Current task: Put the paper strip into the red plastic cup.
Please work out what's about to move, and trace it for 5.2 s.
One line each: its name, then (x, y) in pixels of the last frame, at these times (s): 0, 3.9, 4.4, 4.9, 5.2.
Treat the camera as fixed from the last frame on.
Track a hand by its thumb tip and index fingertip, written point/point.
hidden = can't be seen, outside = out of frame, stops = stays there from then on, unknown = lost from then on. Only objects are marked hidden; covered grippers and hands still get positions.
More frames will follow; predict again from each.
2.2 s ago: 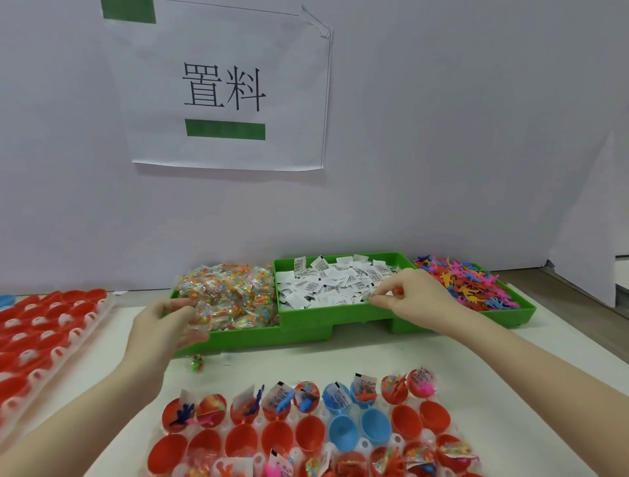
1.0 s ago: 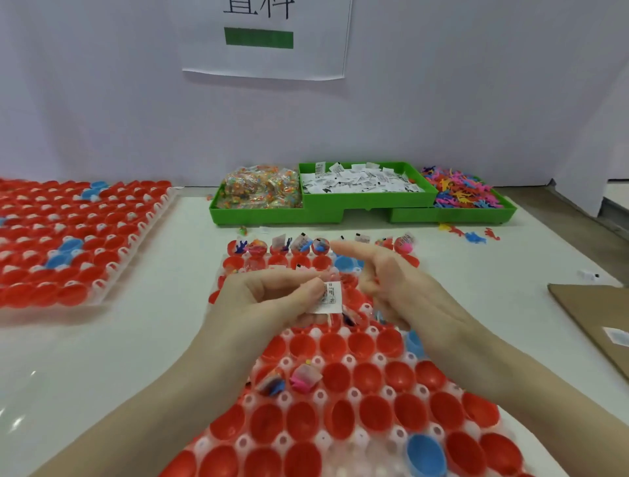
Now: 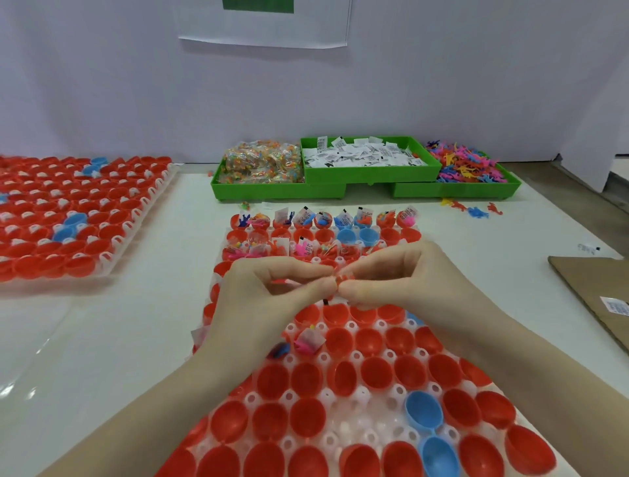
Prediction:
right hand: (335, 299)/(330, 281) (401, 466)/(373, 417) (482, 182)/(479, 188) (435, 174)/(447, 174) (441, 175)/(447, 170)

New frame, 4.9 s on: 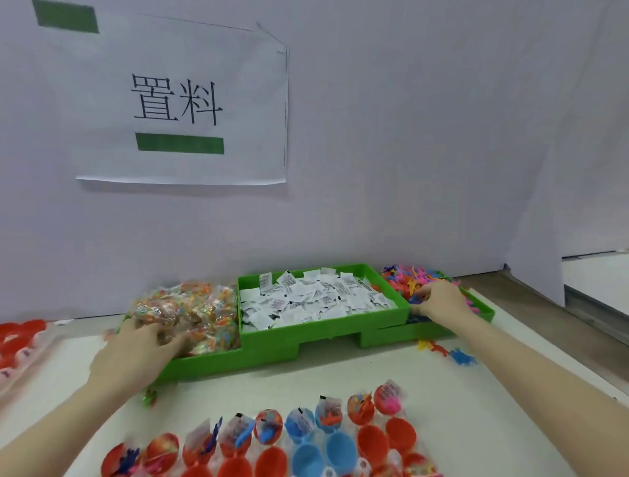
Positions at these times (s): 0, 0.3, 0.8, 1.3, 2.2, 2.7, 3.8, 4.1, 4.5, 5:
white printed paper strip: hidden hidden hidden (354, 300) outside outside outside outside hidden hidden
left hand: (188, 329)/(166, 329) (177, 320)/(181, 324) (160, 329)/(165, 328) (188, 329)/(197, 340) outside unknown
right hand: (401, 305)/(414, 302) (407, 305)/(412, 297) (428, 271)/(414, 268) (351, 302)/(363, 305) outside outside outside outside outside outside

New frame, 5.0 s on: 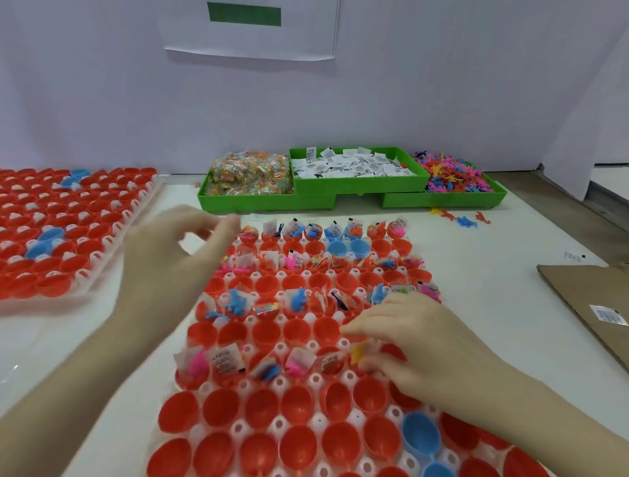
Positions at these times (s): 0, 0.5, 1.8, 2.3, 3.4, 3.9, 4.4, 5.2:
clear packet of colorful candy: hidden hidden (222, 168) (207, 213) (378, 294) (401, 299) (428, 308) hidden
white printed paper strip: hidden hidden hidden (386, 149) (374, 263) (404, 269) (423, 274) (400, 336)
small pink plastic toy: hidden hidden hidden hidden hidden (457, 257) (436, 278) (398, 347)
left hand: (242, 216)/(243, 230) (229, 170)/(227, 176) (218, 155)/(222, 163) (198, 200)/(208, 205) (384, 262)/(398, 256) (404, 273)/(412, 267) (432, 290)/(444, 268) (387, 346)/(374, 330)
right hand: (353, 370)/(332, 341) (449, 180)/(446, 184) (394, 149)/(385, 160) (378, 144)/(382, 150) (376, 250)/(362, 251) (468, 240)/(434, 238) (460, 272)/(440, 249) (384, 326)/(380, 311)

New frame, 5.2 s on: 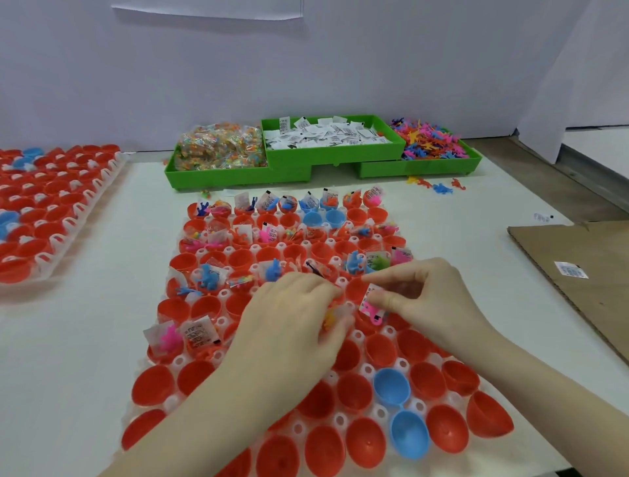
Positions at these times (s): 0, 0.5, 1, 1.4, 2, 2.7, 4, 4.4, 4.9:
white printed paper strip: (374, 302) (372, 306) (374, 316) hidden hidden hidden (366, 304) stops
small pink plastic toy: (371, 313) (373, 311) (371, 321) (373, 322) (372, 319) (369, 323) stops
left hand: (359, 311)/(348, 298) (365, 351)/(336, 313) (367, 342)/(345, 320) (364, 338)/(342, 317) (372, 341)/(347, 329) (353, 328)/(346, 328) (244, 185)/(240, 193) (216, 159)/(202, 164) (206, 158)/(198, 166)
right hand: (358, 294)/(354, 278) (361, 296)/(362, 292) (364, 310)/(353, 306) (368, 311)/(351, 302) (367, 318)/(345, 314) (359, 323)/(341, 305) (435, 190)/(431, 190) (414, 149)/(412, 155) (410, 139)/(416, 142)

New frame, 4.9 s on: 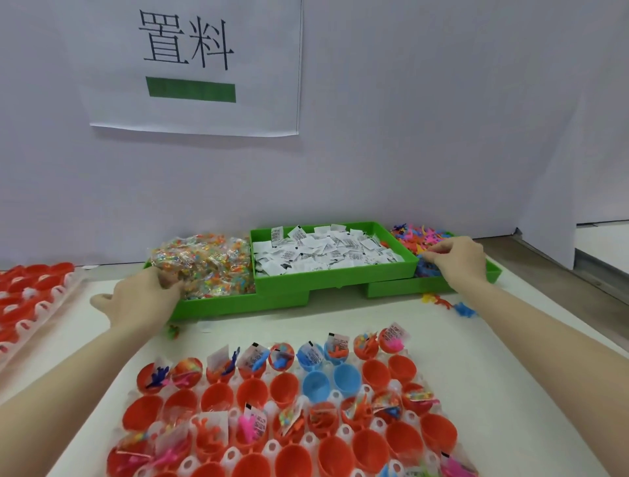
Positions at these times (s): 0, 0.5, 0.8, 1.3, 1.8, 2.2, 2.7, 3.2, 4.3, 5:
white printed paper strip: hidden hidden hidden hidden (366, 228) (340, 384) outside outside outside hidden
small pink plastic toy: hidden hidden hidden hidden hidden (411, 355) outside hidden outside hidden
left hand: (180, 277)/(170, 286) (179, 268)/(172, 262) (171, 249)/(168, 247) (213, 273)/(212, 269) (227, 288)/(229, 289) (324, 343)/(357, 373) outside outside outside outside
right hand: (419, 250)/(426, 252) (362, 239)/(378, 248) (355, 257)/(366, 254) (362, 216)/(361, 228) (357, 210)/(368, 227) (327, 355)/(337, 367) outside unknown

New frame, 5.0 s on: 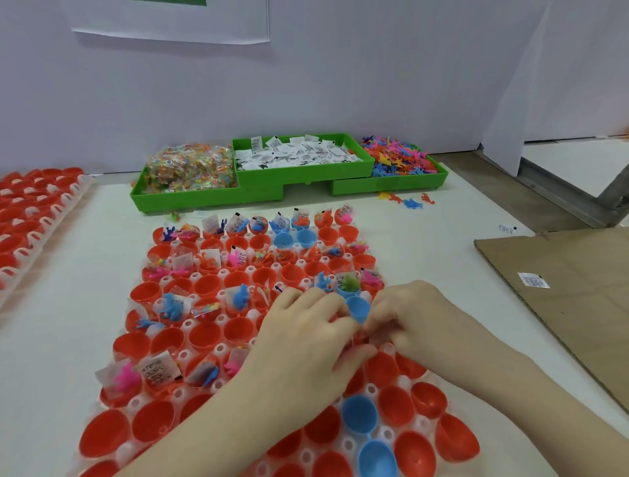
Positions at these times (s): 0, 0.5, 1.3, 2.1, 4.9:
left hand: (378, 345)/(358, 349) (373, 380)/(351, 373) (265, 218)/(249, 244) (181, 185)/(172, 193) (380, 255)/(388, 236)
right hand: (368, 329)/(346, 331) (360, 328)/(348, 337) (378, 255)/(371, 235) (379, 174)/(380, 166) (448, 218)/(405, 188)

